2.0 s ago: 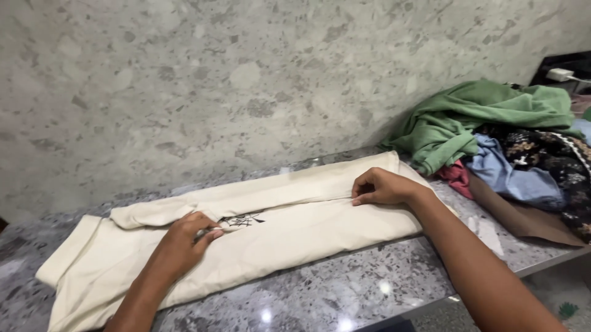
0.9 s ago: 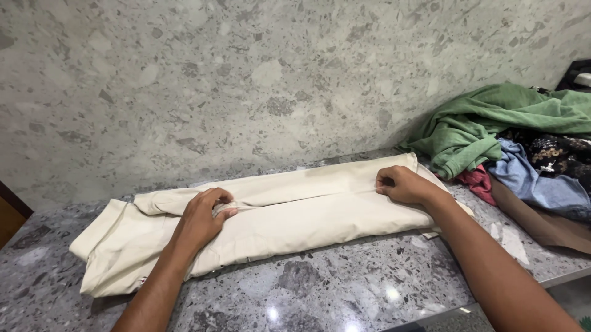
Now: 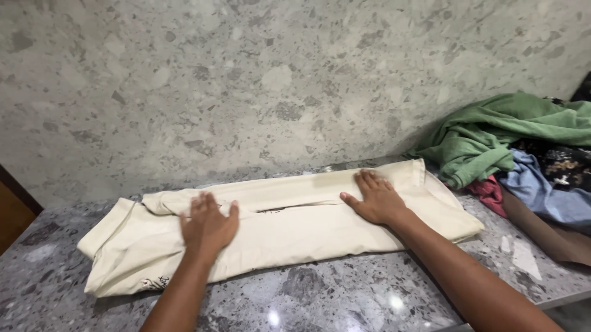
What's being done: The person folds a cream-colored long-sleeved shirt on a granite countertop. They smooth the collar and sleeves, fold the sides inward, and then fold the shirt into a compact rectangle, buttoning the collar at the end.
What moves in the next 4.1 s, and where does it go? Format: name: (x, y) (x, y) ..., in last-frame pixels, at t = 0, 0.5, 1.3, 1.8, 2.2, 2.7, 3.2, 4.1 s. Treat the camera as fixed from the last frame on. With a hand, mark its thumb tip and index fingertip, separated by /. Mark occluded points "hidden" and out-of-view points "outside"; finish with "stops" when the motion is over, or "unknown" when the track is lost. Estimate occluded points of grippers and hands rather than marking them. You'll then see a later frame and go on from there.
cream button-up shirt: (277, 224) (278, 225) (256, 224) (280, 214) (281, 209) (261, 212) (247, 226) (232, 228)
left hand: (236, 203)/(212, 190) (224, 201)/(198, 197) (373, 174)/(375, 166) (388, 176)/(393, 158) (398, 171)/(402, 152) (368, 149)/(372, 141) (274, 174)/(287, 169) (316, 209)/(311, 207)
right hand: (343, 196)/(357, 172) (367, 184)/(390, 164) (408, 194)/(415, 186) (422, 216)/(443, 214) (430, 206)/(434, 202) (401, 177)/(402, 162) (301, 221)/(299, 216) (338, 199)/(332, 198)

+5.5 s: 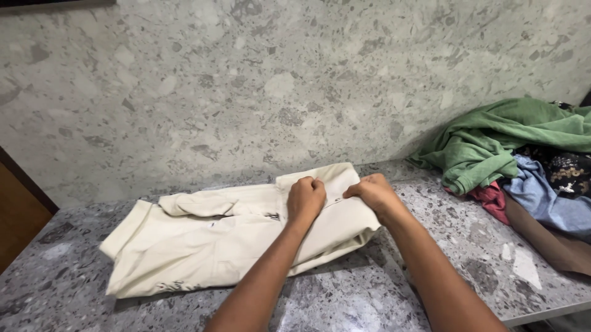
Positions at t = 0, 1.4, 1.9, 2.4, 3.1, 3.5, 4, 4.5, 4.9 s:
cream button-up shirt: (245, 232) (236, 234) (230, 230) (251, 235) (241, 229) (242, 220) (224, 210) (213, 197) (224, 207)
left hand: (319, 179)/(317, 189) (235, 200)/(221, 206) (249, 211)/(236, 202) (252, 222)/(254, 213) (261, 303)/(265, 252) (230, 251)/(238, 257) (148, 209)/(179, 202) (174, 210)/(167, 199) (186, 211)/(168, 221)
right hand: (345, 193)/(349, 195) (238, 192)/(253, 181) (241, 217)/(247, 183) (266, 212)/(284, 185) (285, 199)/(258, 195) (290, 196)/(264, 192) (279, 214)/(269, 187) (257, 177)/(256, 184) (267, 184)/(281, 180)

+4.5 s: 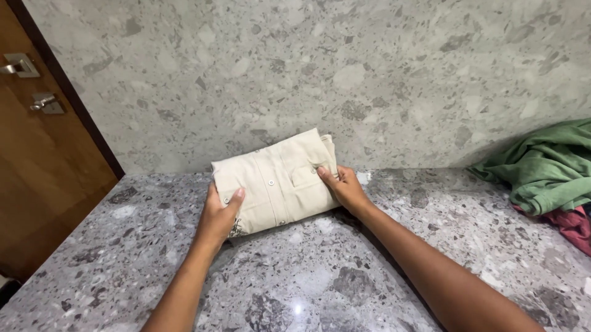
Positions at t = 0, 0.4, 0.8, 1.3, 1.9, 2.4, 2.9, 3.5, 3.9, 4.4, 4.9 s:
cream button-up shirt: (275, 184) (282, 196) (287, 196) (285, 194) (288, 198) (283, 196) (286, 194) (309, 158) (307, 216) (330, 227) (331, 232)
left hand: (241, 191)/(233, 180) (248, 194)/(230, 200) (247, 192)/(233, 199) (249, 196)/(233, 186) (242, 193)/(229, 186) (264, 201)/(254, 183) (249, 202)/(233, 214) (255, 192)/(243, 178) (282, 208)/(268, 196) (309, 204)/(307, 190) (339, 235)/(332, 217)
right hand: (319, 171)/(314, 177) (324, 179)/(337, 178) (330, 177)/(336, 181) (307, 184)/(331, 161) (326, 175)/(329, 165) (296, 194)/(301, 173) (288, 247)/(266, 192) (326, 144)/(324, 139) (329, 203)/(327, 205) (350, 177)/(354, 181) (351, 207)/(346, 190)

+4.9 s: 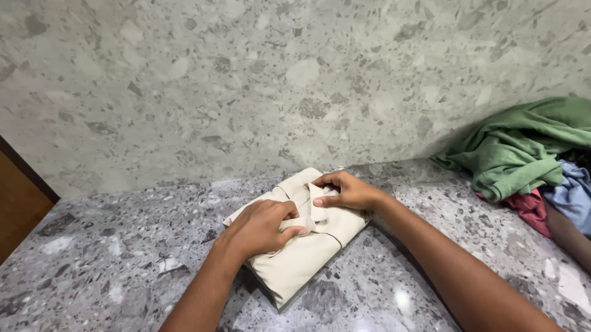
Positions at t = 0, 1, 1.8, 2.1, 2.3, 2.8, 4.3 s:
cream button-up shirt: (297, 232) (290, 223) (289, 217) (292, 209) (287, 213) (290, 220) (284, 224)
left hand: (304, 234)/(297, 217) (262, 202)/(296, 191) (302, 217)/(298, 202) (235, 173)/(257, 187) (198, 168)/(248, 186) (241, 204)/(230, 222) (259, 211)/(276, 200)
right hand: (316, 205)/(311, 187) (318, 182)/(324, 175) (329, 186)/(328, 176) (317, 158)/(318, 154) (303, 160)/(307, 159) (333, 183)/(330, 185) (287, 206)/(284, 185)

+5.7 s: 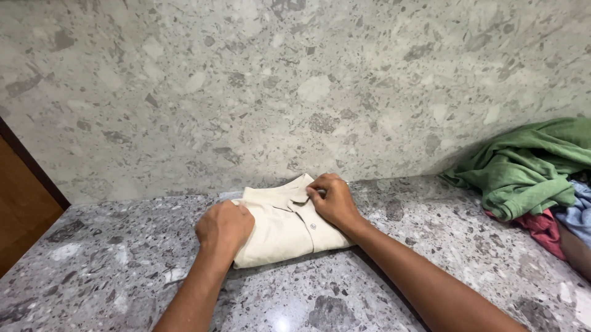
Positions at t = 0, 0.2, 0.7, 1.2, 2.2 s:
cream button-up shirt: (286, 226) (286, 225) (296, 222) (294, 221) (267, 219)
left hand: (243, 208)/(232, 216) (237, 206)/(231, 195) (234, 201)/(208, 209) (231, 215)/(232, 214) (222, 204)/(209, 193)
right hand: (308, 191)/(309, 190) (313, 195)/(316, 189) (338, 186)/(345, 198) (337, 180)/(343, 182) (290, 195)/(299, 183)

